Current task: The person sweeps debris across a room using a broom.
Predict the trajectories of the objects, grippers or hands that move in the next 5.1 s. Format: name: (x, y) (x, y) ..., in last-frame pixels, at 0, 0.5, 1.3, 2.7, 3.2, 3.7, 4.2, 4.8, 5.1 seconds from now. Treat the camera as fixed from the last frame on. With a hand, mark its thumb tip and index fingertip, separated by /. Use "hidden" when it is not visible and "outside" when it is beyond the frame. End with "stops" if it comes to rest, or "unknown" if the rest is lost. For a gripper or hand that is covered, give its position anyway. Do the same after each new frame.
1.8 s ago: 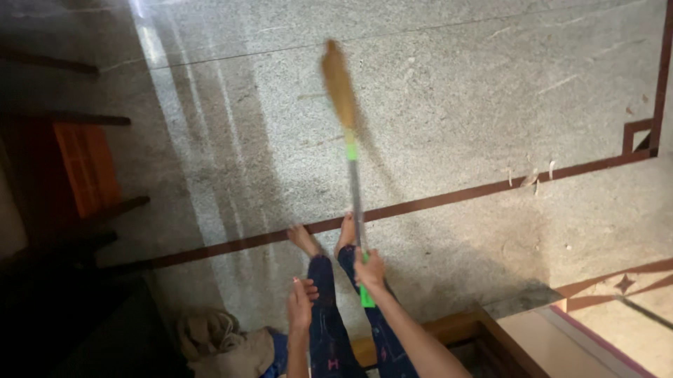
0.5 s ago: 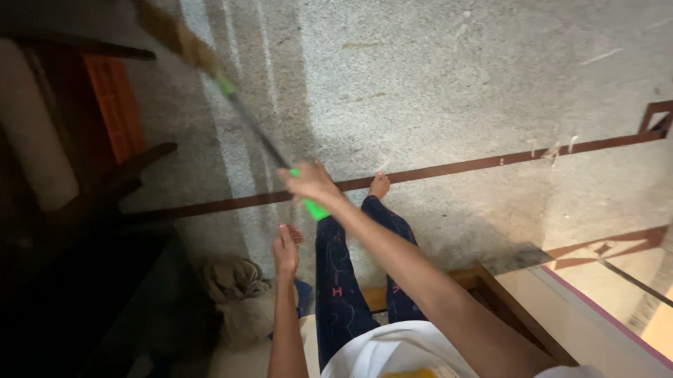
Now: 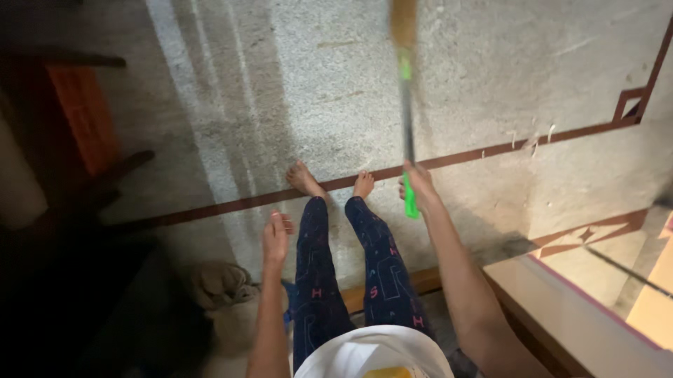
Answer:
grass broom with green and silver handle: (406, 92) (472, 170) (363, 205) (479, 211) (355, 118) (331, 67) (485, 119) outside outside
left hand: (275, 215)/(289, 220) (287, 216)/(297, 224) (290, 209)/(300, 218) (285, 213)/(293, 228) (278, 219)/(287, 224) (318, 192)/(325, 200) (382, 149)/(382, 159) (330, 128)/(334, 141) (313, 96)/(315, 109)
right hand: (404, 163)/(408, 164) (436, 221)/(432, 228) (398, 274)/(404, 279) (471, 261)/(468, 277) (382, 225)/(384, 217) (365, 143)/(371, 145) (458, 170)/(449, 179) (403, 126)/(406, 121) (342, 91)/(343, 89)

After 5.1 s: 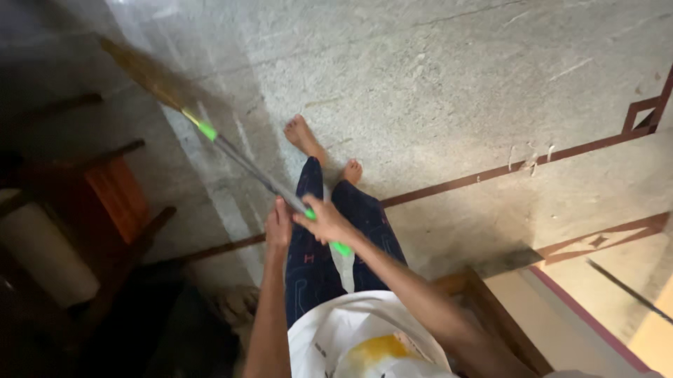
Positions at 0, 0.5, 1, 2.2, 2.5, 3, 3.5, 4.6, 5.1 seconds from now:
grass broom with green and silver handle: (223, 145) (283, 51) (429, 129) (393, 39) (443, 90) outside outside outside outside
left hand: (281, 201)/(287, 203) (262, 175)/(273, 183) (274, 160)/(286, 169) (261, 155)/(273, 164) (272, 152)/(284, 162) (286, 141)/(297, 151) (327, 122)/(336, 135) (309, 121)/(321, 135) (324, 111)/(332, 127)
right hand: (295, 218)/(300, 207) (318, 144)/(327, 136) (407, 173)/(404, 186) (363, 114)/(365, 126) (406, 129)/(403, 140) (314, 54)/(331, 55) (344, 6)/(347, 24) (373, 50)/(376, 62) outside/(363, 1)

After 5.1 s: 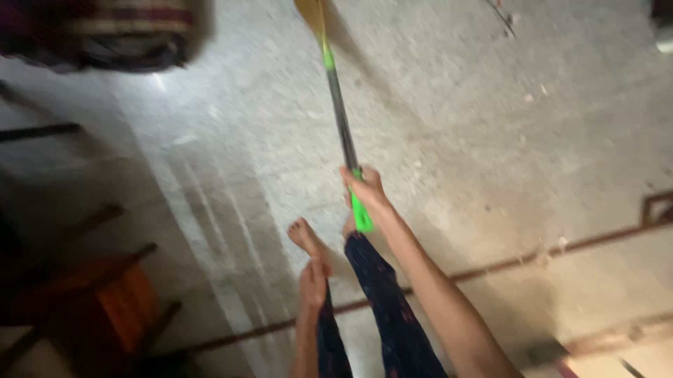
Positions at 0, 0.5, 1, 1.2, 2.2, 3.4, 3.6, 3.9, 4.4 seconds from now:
grass broom with green and silver handle: (333, 82) (438, 75) (483, 113) (486, 121) (381, 113) (328, 84) (352, 97) (444, 135) (362, 62)
left hand: (316, 258)/(325, 268) (321, 258)/(332, 264) (329, 250)/(339, 259) (332, 249)/(342, 260) (346, 233)/(355, 245) (375, 228)/(372, 223) (362, 219)/(360, 219) (344, 202)/(343, 207) (314, 193)/(312, 194)
right hand: (340, 168)/(348, 178) (415, 122)/(414, 134) (435, 137)/(425, 147) (402, 157)/(397, 167) (369, 91)/(374, 95) (350, 199)/(358, 195) (364, 201)/(367, 204) (404, 217)/(401, 227) (337, 185)/(352, 174)

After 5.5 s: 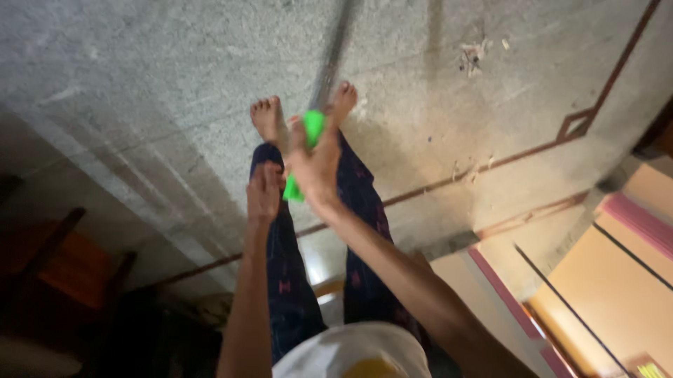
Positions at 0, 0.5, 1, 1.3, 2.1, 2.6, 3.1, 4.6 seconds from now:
grass broom with green and silver handle: (342, 26) (442, 65) (497, 86) (520, 95) (295, 165) (402, 166) (466, 201) (360, 209)
left hand: (273, 173)/(280, 177) (330, 156)/(333, 161) (365, 144)/(362, 149) (371, 164)/(366, 170) (295, 259)/(296, 256) (316, 273)/(316, 270) (322, 275)/(324, 273) (305, 286)/(310, 281)

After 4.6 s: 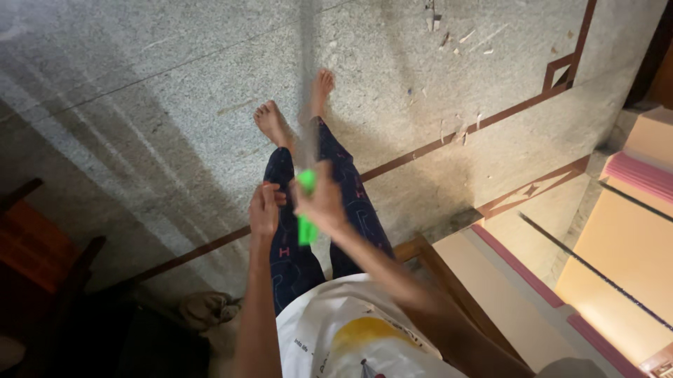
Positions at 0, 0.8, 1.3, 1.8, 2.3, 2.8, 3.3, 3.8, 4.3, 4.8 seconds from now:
grass broom with green and silver handle: (308, 42) (284, 37) (376, 74) (123, 171) (292, 92) (334, 115) (228, 223) (380, 180) (244, 263) (255, 266)
left hand: (267, 187)/(276, 189) (257, 193)/(267, 193) (259, 197)/(270, 199) (223, 227)/(223, 216) (252, 194)/(262, 193) (262, 198)/(270, 199) (262, 256)/(268, 255) (280, 278)/(288, 277) (267, 296)/(277, 293) (249, 328)/(258, 323)
right hand: (297, 178)/(311, 169) (304, 139)/(307, 142) (324, 172)/(333, 175) (207, 236)/(221, 231) (329, 196)/(333, 181) (331, 231)/(341, 215) (285, 258)/(284, 245) (380, 243)/(383, 238) (306, 324)/(309, 307) (308, 308)/(309, 295)

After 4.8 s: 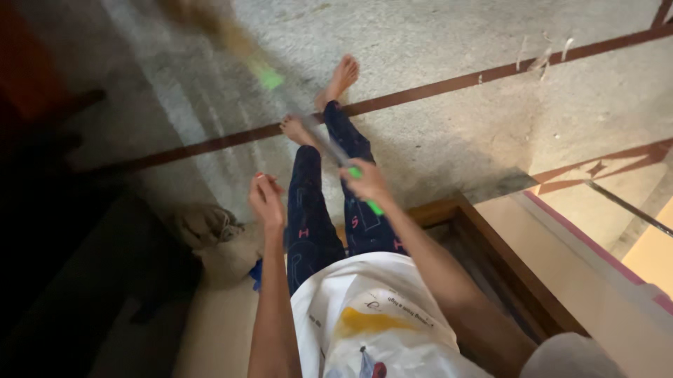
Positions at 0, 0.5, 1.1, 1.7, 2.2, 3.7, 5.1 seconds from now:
grass broom with green and silver handle: (284, 97) (443, 91) (293, 171) (484, 139) (505, 164) (402, 213) (500, 208)
left hand: (261, 177)/(274, 179) (248, 205)/(262, 208) (282, 191)/(290, 199) (367, 193)/(366, 198) (390, 204)/(387, 210) (416, 215)/(409, 220) (453, 165)/(438, 174)
right hand: (343, 176)/(346, 163) (421, 159)/(417, 166) (342, 231)/(354, 216) (470, 185)/(474, 186) (468, 241)/(472, 237) (410, 263)/(412, 242) (490, 260)/(489, 249)

